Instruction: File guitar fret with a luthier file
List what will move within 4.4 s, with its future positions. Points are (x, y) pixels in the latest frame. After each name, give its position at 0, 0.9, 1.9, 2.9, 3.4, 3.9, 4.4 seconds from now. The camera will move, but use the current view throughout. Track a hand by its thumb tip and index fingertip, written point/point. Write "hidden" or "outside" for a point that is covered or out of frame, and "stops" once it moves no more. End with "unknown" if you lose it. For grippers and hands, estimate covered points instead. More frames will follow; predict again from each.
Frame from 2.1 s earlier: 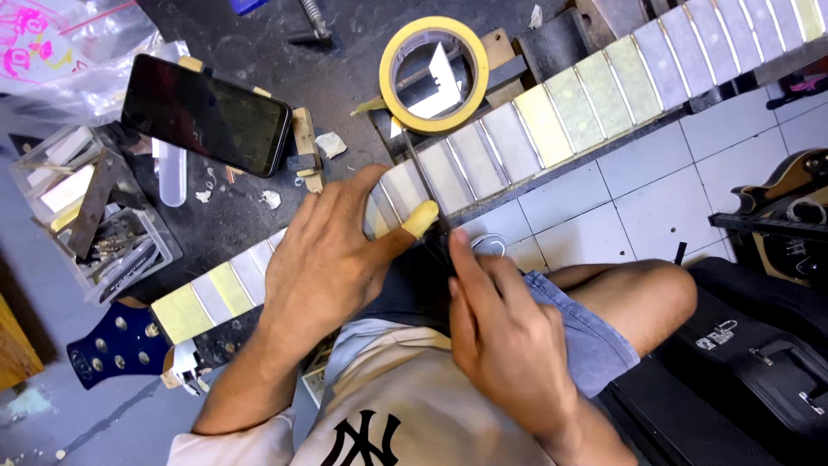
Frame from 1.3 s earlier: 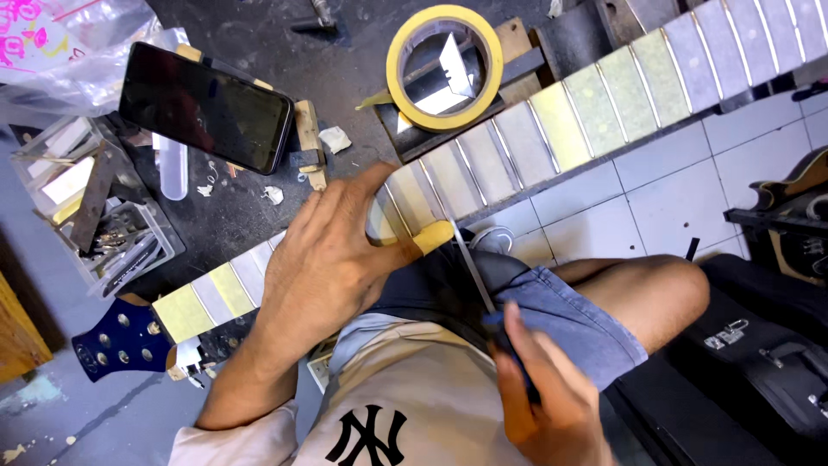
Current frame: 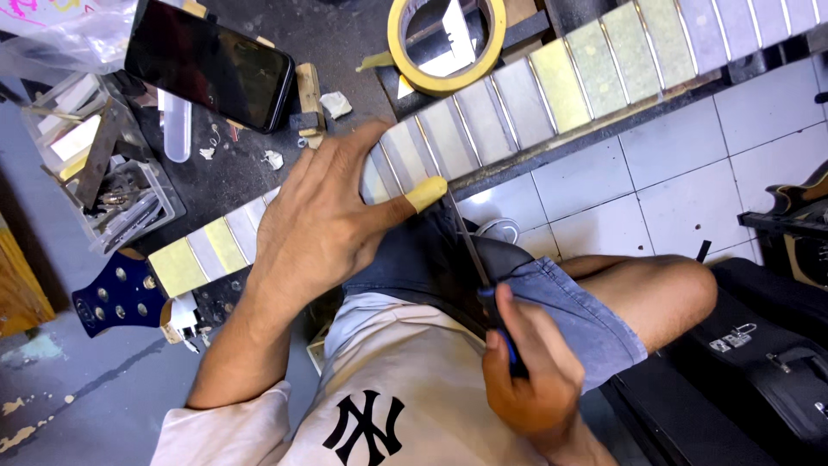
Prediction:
fret file with black and blue handle: (484, 282) (479, 270) (481, 263) (474, 254) (477, 254) (466, 234) (487, 260)
left hand: (394, 205)/(417, 201) (377, 210)/(411, 186) (396, 196)/(409, 193) (392, 194)/(413, 186) (391, 194)/(410, 196) (394, 201)/(390, 200) (396, 198)/(396, 197)
right hand: (497, 325)/(500, 286) (491, 317)/(492, 275) (499, 309)/(501, 258) (487, 298)/(490, 251) (499, 307)/(500, 250) (478, 288)/(478, 241) (507, 311)/(513, 259)

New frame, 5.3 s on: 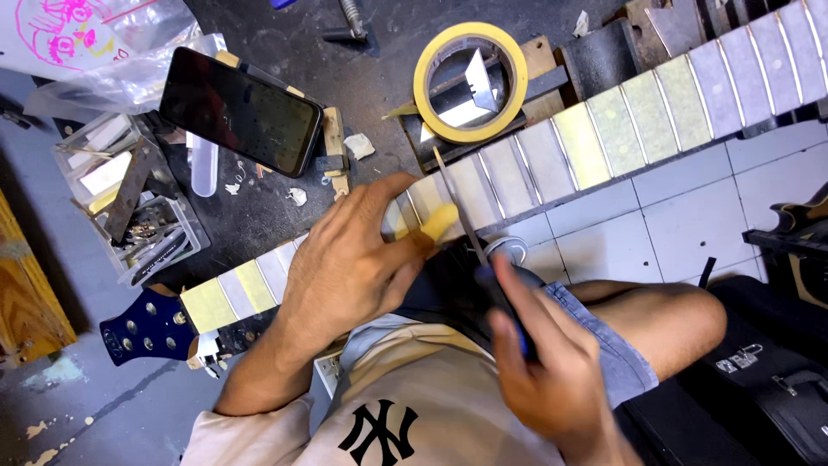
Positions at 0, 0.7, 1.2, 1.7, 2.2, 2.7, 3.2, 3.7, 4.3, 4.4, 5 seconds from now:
fret file with black and blue handle: (481, 261) (493, 295) (507, 279) (502, 316) (503, 309) (492, 267) (496, 257) (497, 265) (497, 259) stops
left hand: (421, 250)/(419, 238) (421, 246)/(430, 243) (418, 247)/(431, 250) (416, 248)/(429, 247) (429, 258)/(424, 239) (422, 248)/(436, 240) (423, 250)/(441, 232) (410, 248)/(438, 238) (430, 264)/(417, 189) (431, 264)/(414, 184) (427, 262)/(412, 184)
right hand: (502, 317)/(502, 264) (512, 341)/(510, 294) (526, 334)/(527, 285) (516, 363)/(517, 325) (520, 357)/(524, 322) (505, 320)/(517, 277) (507, 311)/(517, 267) (511, 315)/(521, 270) (510, 312)/(523, 266) stops

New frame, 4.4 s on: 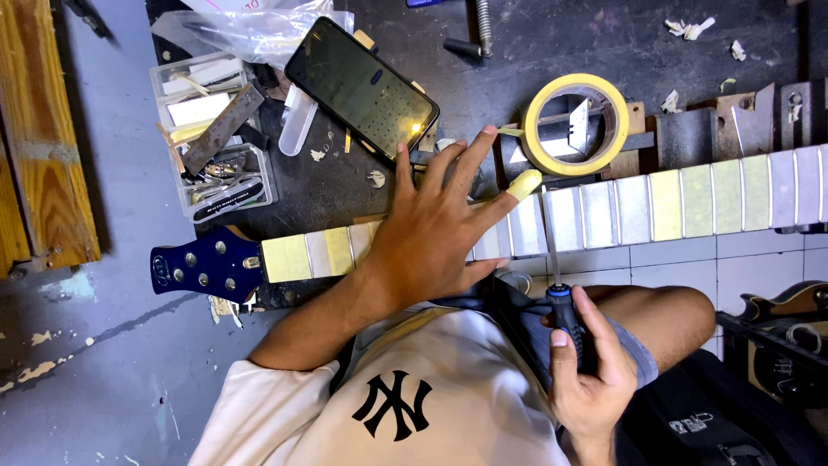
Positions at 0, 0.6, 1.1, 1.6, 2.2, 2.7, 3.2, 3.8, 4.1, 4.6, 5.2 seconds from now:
fret file with black and blue handle: (558, 280) (561, 279) (562, 282) (566, 286) (569, 292) (569, 295) (573, 297) (574, 299) (576, 299) stops
left hand: (498, 271)/(511, 197) (495, 268)/(512, 197) (496, 267)/(512, 195) (504, 269)/(512, 189) (504, 269)/(508, 186) (505, 267)/(508, 188) (505, 268)/(508, 187) (505, 268)/(509, 182) (504, 268)/(509, 183) (505, 268)/(508, 184) (508, 267)/(515, 179)
right hand: (560, 329)/(578, 291) (563, 328)/(582, 291) (564, 331)/(583, 293) (568, 335)/(587, 298) (570, 340)/(590, 305) (570, 342)/(590, 307) (572, 345)/(593, 308) (574, 346)/(596, 309) (576, 347)/(598, 311) stops

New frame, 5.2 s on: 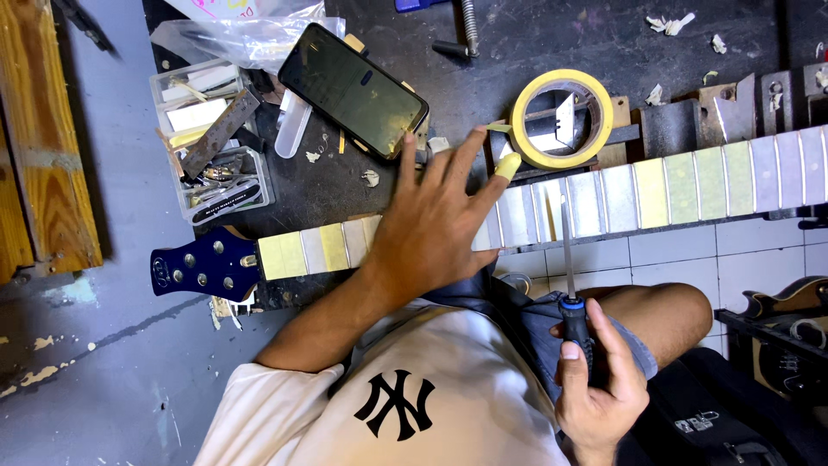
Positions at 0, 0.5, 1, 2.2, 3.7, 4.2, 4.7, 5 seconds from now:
left hand: (500, 260)/(503, 172) (494, 253)/(508, 177) (505, 257)/(484, 148) (358, 186)/(358, 130) (352, 158)/(339, 99) (354, 158)/(337, 105) (354, 157)/(338, 107) (341, 169)/(337, 101)

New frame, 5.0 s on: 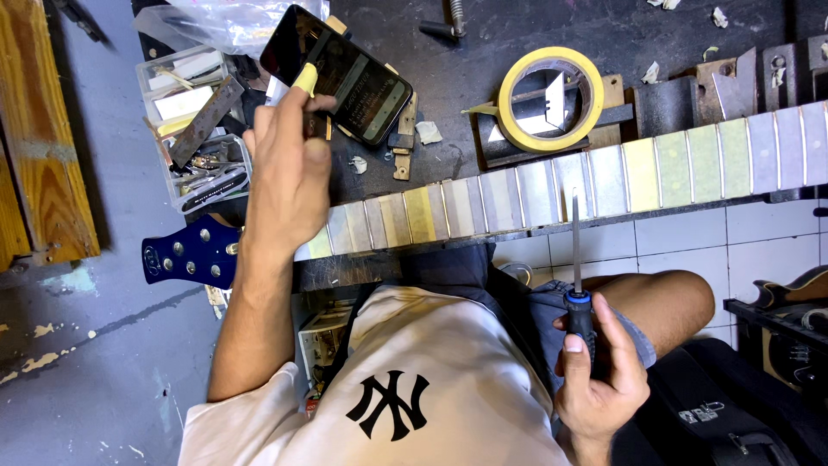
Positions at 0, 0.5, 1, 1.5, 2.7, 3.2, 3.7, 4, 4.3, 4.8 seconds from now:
fret file with black and blue handle: (577, 289) (577, 287) (579, 289) (581, 289) (585, 293) (586, 293) (588, 294) (584, 296) (540, 294) (525, 290)
left hand: (316, 153)/(318, 85) (335, 181)/(348, 94) (230, 34)/outside outside/(296, 2) (273, 28)/(272, 7) (268, 25)/(270, 12) (266, 22)/(263, 4) outside/(226, 7) (413, 195)/(411, 152) (458, 230)/(485, 224)
right hand: (575, 333)/(600, 296) (577, 333)/(601, 296) (580, 335)/(603, 298) (580, 335)/(604, 298) (582, 337)/(608, 300) (584, 338)/(608, 302) (584, 339)/(610, 304) (580, 344)/(604, 308) (546, 345)/(563, 307) (521, 342)/(527, 308)

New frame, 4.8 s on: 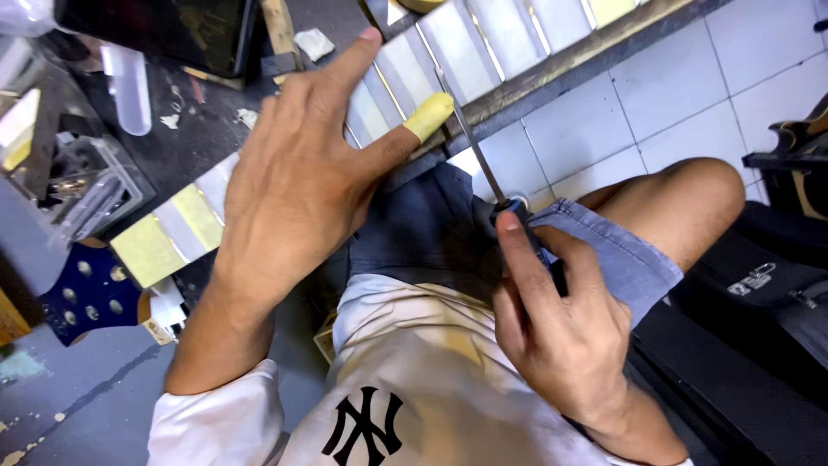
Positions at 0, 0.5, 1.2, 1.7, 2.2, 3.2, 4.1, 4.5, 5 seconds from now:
fret file with black and blue handle: (502, 199) (516, 214) (510, 215) (461, 124) (487, 162) (499, 179) (503, 204) (484, 160) (492, 194)
left hand: (386, 150)/(416, 127) (409, 148)/(418, 120) (357, 148)/(435, 116) (373, 151)/(426, 115) (365, 150)/(427, 116) (352, 159)/(429, 116) (369, 139)/(435, 117) (358, 145)/(441, 108) (390, 145)/(424, 132)
right hand: (518, 267)/(510, 220) (545, 269)/(533, 233) (517, 267)/(513, 218) (495, 243)/(465, 155) (505, 247)/(494, 170) (518, 241)/(513, 188) (528, 262)/(519, 219) (503, 237)/(500, 174) (510, 252)/(503, 202)

